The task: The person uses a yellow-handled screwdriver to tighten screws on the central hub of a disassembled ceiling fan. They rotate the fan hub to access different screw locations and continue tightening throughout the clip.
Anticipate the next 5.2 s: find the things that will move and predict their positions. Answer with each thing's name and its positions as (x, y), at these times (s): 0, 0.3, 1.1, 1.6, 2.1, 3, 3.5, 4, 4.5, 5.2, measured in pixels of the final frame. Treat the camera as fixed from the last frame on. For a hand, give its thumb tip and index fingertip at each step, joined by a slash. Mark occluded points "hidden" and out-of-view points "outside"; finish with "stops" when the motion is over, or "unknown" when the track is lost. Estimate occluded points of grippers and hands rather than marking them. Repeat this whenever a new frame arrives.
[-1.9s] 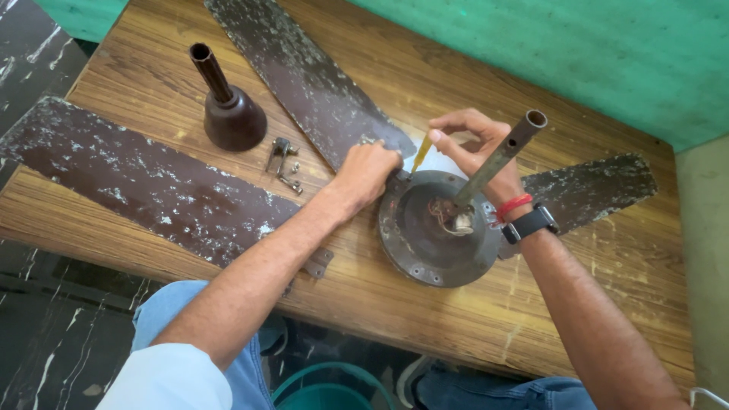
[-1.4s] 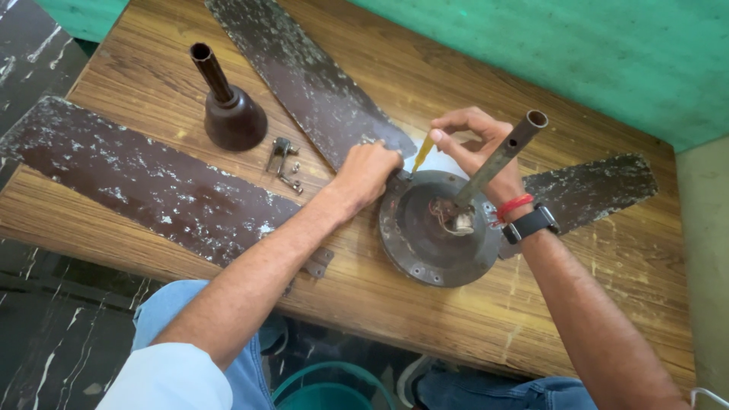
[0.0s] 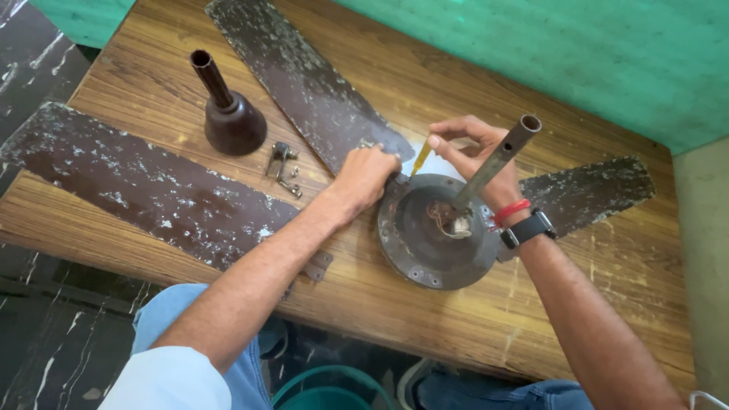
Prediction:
left hand: (380, 173)/(394, 170) (378, 173)/(394, 169) (368, 185)/(396, 166) (370, 189)/(399, 167) (376, 183)/(399, 171) (380, 183)/(392, 173) (381, 180)/(390, 176) (380, 180)/(389, 176) (378, 182)/(391, 174) (376, 185)/(389, 178)

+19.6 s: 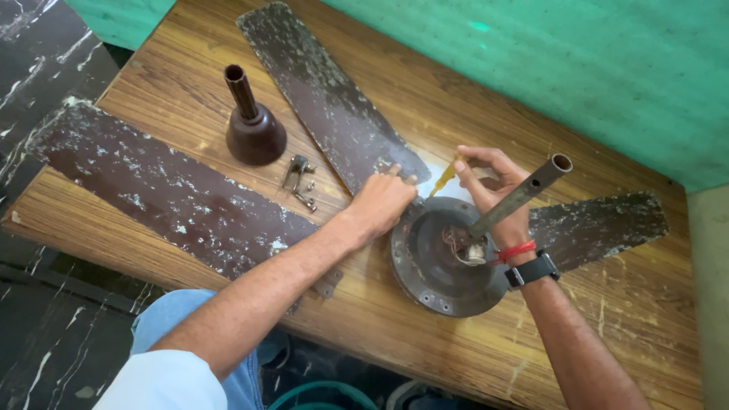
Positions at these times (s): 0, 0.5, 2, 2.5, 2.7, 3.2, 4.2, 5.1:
left hand: (394, 200)/(404, 196) (394, 199)/(405, 195) (400, 207)/(398, 194) (412, 205)/(415, 194) (413, 209)/(422, 191) (416, 209)/(423, 197) (416, 211)/(422, 201) (421, 208)/(418, 201)
right hand: (459, 165)/(461, 149) (460, 165)/(462, 147) (460, 169)/(461, 151) (456, 171)/(460, 157) (455, 172)/(460, 158) (451, 171)/(455, 156) (456, 167)/(457, 153) (479, 165)/(478, 153)

